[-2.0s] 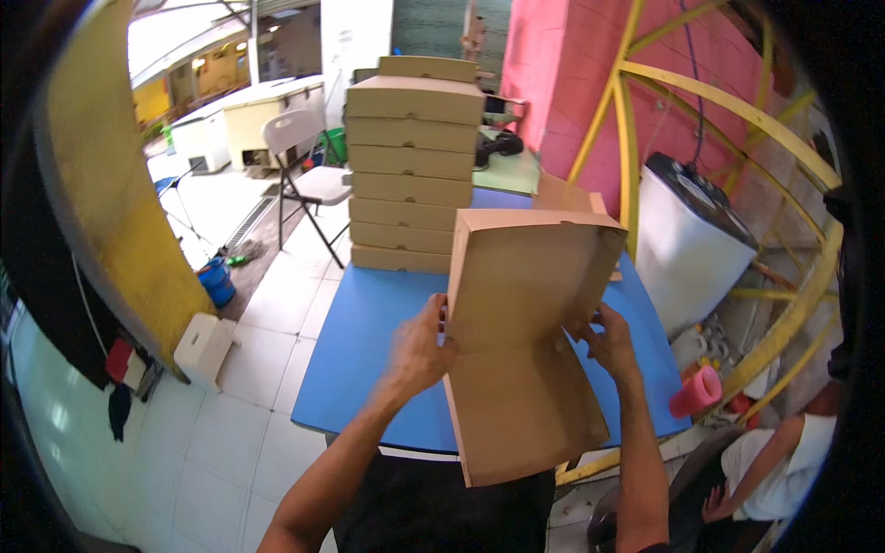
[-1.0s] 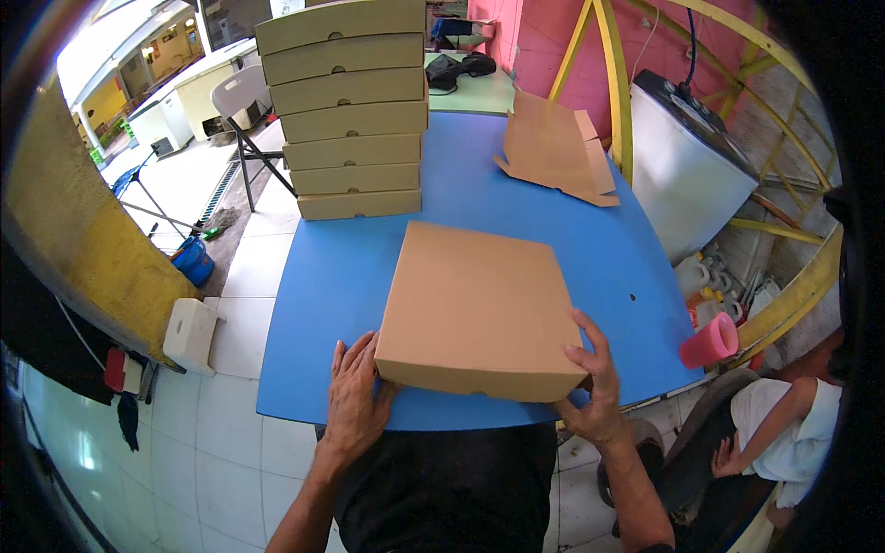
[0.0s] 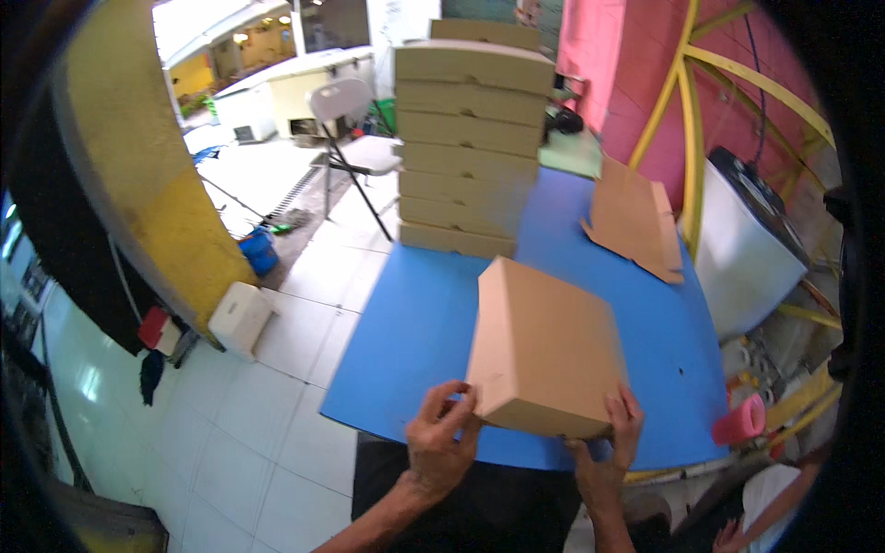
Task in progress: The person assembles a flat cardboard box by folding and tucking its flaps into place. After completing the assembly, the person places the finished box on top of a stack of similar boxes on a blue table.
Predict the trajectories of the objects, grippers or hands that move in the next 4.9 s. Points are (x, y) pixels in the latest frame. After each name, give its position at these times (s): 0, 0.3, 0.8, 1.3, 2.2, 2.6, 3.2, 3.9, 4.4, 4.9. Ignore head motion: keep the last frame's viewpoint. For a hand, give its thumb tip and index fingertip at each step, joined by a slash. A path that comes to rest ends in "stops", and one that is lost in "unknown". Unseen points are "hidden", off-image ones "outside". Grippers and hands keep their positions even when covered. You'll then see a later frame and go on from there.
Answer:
folded brown cardboard box: (548, 348) (539, 344) (557, 347) (638, 40) (458, 31) (474, 33) stops
flat cardboard box blank: (633, 218) (633, 218) (633, 218) (633, 218) (633, 218) (633, 218) (636, 215) (630, 12) (660, 528) hidden
left hand: (479, 409)/(480, 379) (485, 406)/(482, 380) (500, 396)/(473, 377) (550, 297)/(534, 301) (552, 309)/(541, 309) (547, 308)/(539, 310) (542, 310)/(535, 311) (511, 67)/(436, 30) unknown
right hand: (564, 437)/(611, 396) (557, 438)/(599, 402) (604, 425)/(614, 411) (719, 148)/(745, 96) (506, 67)/(510, 18) (608, 140)/(620, 142) (648, 182)/(648, 171) unknown

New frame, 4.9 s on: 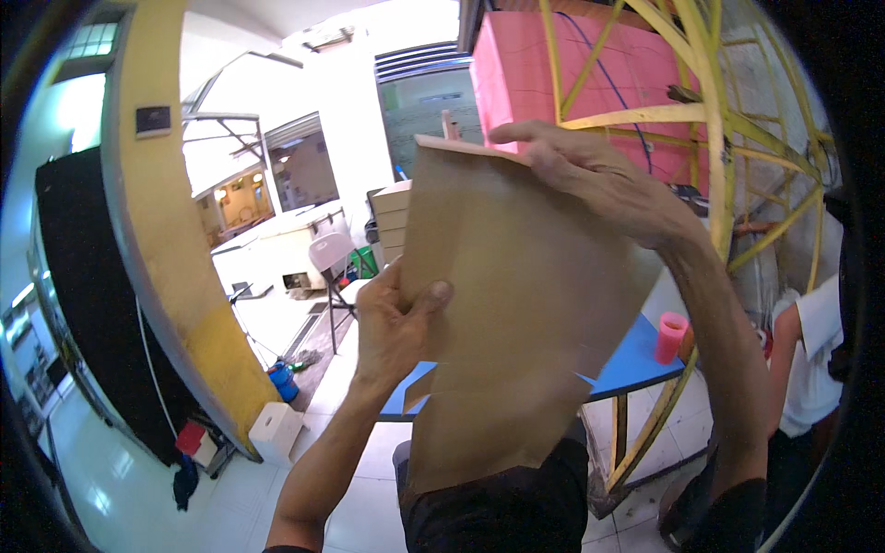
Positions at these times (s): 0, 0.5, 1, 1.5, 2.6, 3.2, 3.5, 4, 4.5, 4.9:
flat cardboard box blank: (505, 318) (562, 380) (551, 419) (465, 402) (455, 414) (451, 396) (472, 396) (426, 377) (468, 386) (459, 376)
left hand: (453, 284)/(440, 259) (447, 265)/(405, 212) (326, 338)/(279, 342) (243, 307)/(229, 304) (272, 410)/(258, 358) (245, 290)/(257, 337) (252, 296)/(253, 343) (272, 261)/(292, 294) (312, 257)/(330, 277) (306, 240)/(333, 257)
right hand: (522, 136)/(509, 164) (451, 263)/(463, 249) (432, 352)/(436, 322) (551, 315)/(545, 305) (608, 271)/(608, 268) (577, 319)/(559, 243) (558, 265)/(551, 255) (557, 279)/(518, 281) (635, 329)/(573, 298) (591, 313)/(555, 304)

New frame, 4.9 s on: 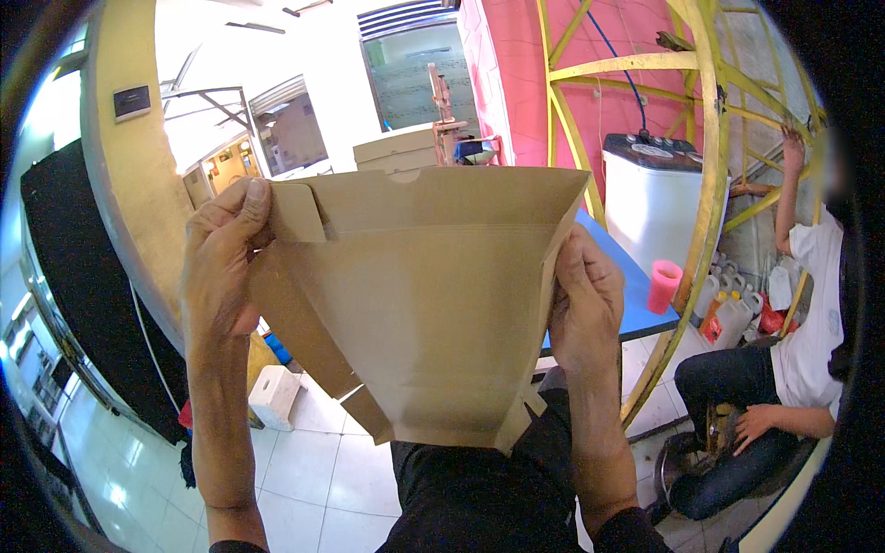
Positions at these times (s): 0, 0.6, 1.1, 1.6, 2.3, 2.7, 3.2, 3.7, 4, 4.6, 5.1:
flat cardboard box blank: (422, 304) (430, 290) (428, 295) (424, 301) (419, 291) (415, 269) (443, 258) (439, 264) (425, 294) (479, 345) (489, 398)
left hand: (264, 176)/(294, 193) (298, 258)/(326, 242) (314, 255)/(339, 249) (325, 273)/(346, 266) (343, 293)/(357, 298) (358, 302)/(361, 310) (343, 312)/(346, 298) (337, 292)/(351, 302) (340, 299)/(348, 316) (401, 345)/(422, 369) (437, 374)/(450, 388)
right hand: (569, 238)/(530, 232) (554, 158)/(525, 166) (531, 190)/(504, 200) (507, 214)/(488, 226) (495, 266)/(484, 257) (495, 285)/(489, 270) (522, 251)/(525, 244) (513, 249)/(501, 253) (502, 290)/(493, 294) (540, 305)/(537, 321) (550, 367)/(539, 380)

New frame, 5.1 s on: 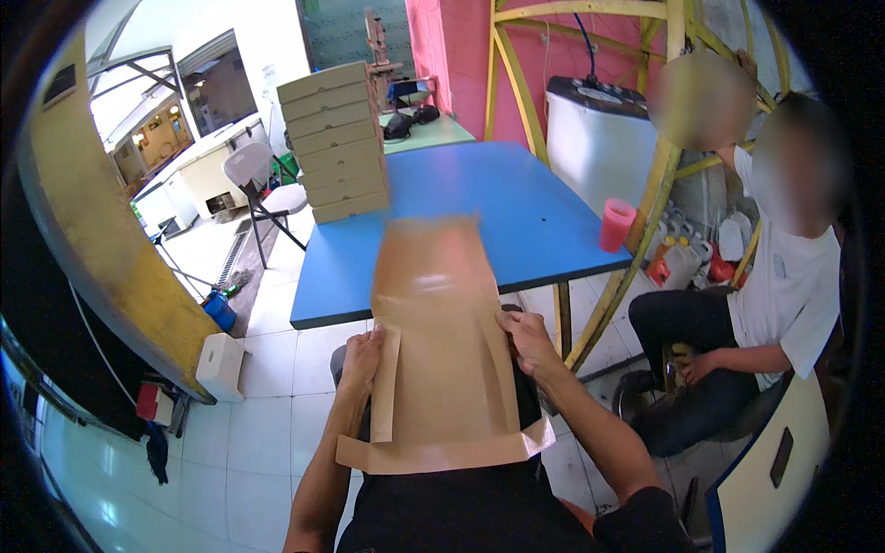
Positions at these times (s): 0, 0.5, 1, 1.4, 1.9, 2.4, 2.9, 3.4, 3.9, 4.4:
flat cardboard box blank: (436, 346) (440, 341) (438, 333) (441, 327) (442, 322) (445, 312) (443, 309) (442, 296) stops
left hand: (378, 324)/(393, 338) (380, 349)/(398, 367) (383, 358)/(399, 372) (396, 373)/(404, 389) (387, 372)/(403, 389) (389, 372)/(404, 390) (394, 373)/(406, 393) (374, 386)/(393, 398) (381, 401)/(373, 395) (377, 399)/(375, 394)
right hand: (499, 309)/(488, 323) (503, 343)/(501, 355) (503, 367)/(506, 378) (501, 385)/(498, 382) (505, 388)/(499, 382) (526, 349)/(502, 379) (510, 380)/(504, 388) (510, 400)/(500, 386) (480, 388)/(489, 396) (481, 389)/(487, 389)

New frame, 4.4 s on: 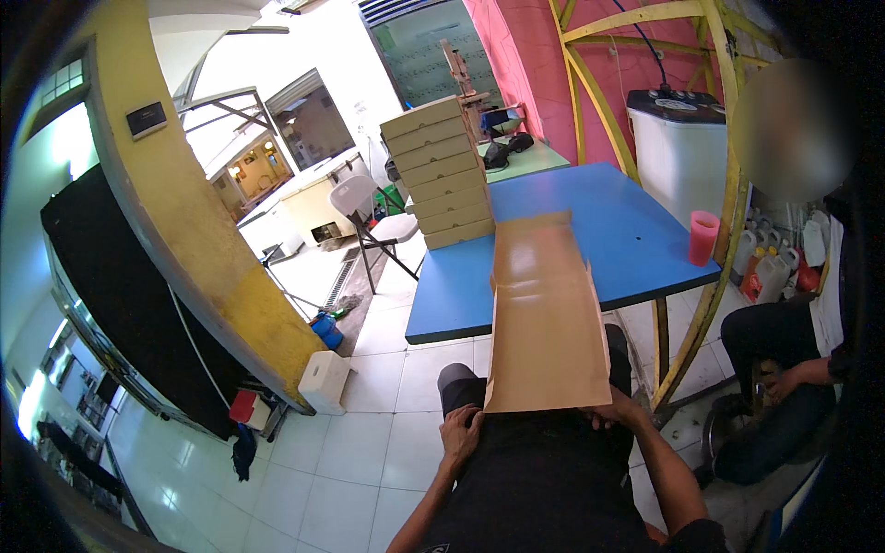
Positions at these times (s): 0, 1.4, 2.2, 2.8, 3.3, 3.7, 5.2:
flat cardboard box blank: (545, 315) (543, 315) (543, 317) (541, 318) (544, 313) (543, 314) (389, 354)
left hand: (480, 413)/(478, 409) (477, 414)/(476, 409) (474, 413)/(473, 409) (472, 413)/(470, 409) (474, 413)/(474, 409) (477, 413)/(475, 409) (270, 48)/(297, 11)
right hand: (579, 405)/(584, 406) (581, 399)/(587, 410) (582, 398)/(590, 413) (582, 401)/(587, 414) (582, 397)/(589, 411) (583, 396)/(592, 412) (302, 90)/outside

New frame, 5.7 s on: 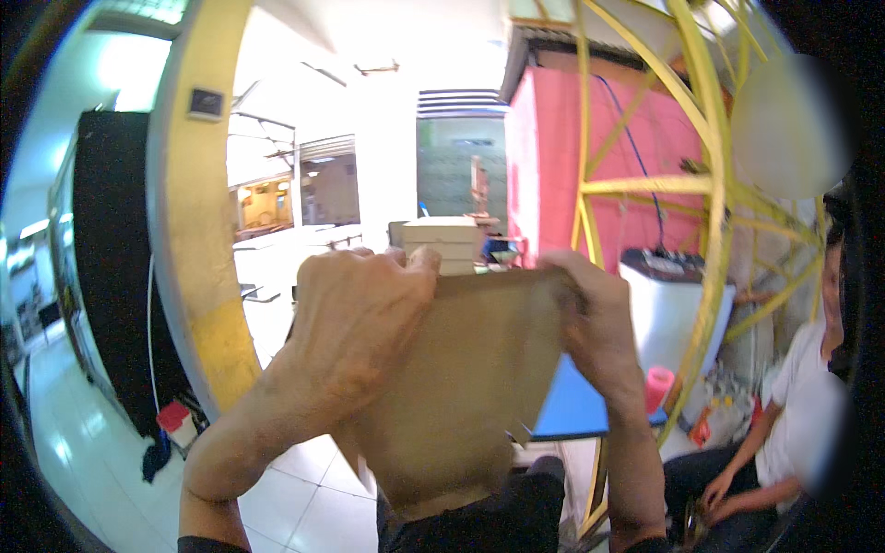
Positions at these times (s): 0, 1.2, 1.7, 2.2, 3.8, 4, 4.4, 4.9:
flat cardboard box blank: (449, 387) (433, 378) (434, 405) (450, 463) (579, 395) (473, 429) (416, 385) hidden
left hand: (389, 300)/(396, 283) (387, 315)/(396, 298) (425, 331)/(450, 322) (446, 365)/(462, 336) (422, 337)/(404, 334) (398, 318)/(378, 314) (301, 297)/(288, 302) unknown
right hand: (554, 292)/(540, 262) (578, 301)/(574, 287) (492, 342)/(504, 339) (445, 422)/(450, 413) (468, 352)/(478, 342) (470, 343)/(480, 339) (529, 356)/(528, 350) (733, 382)/(757, 316)

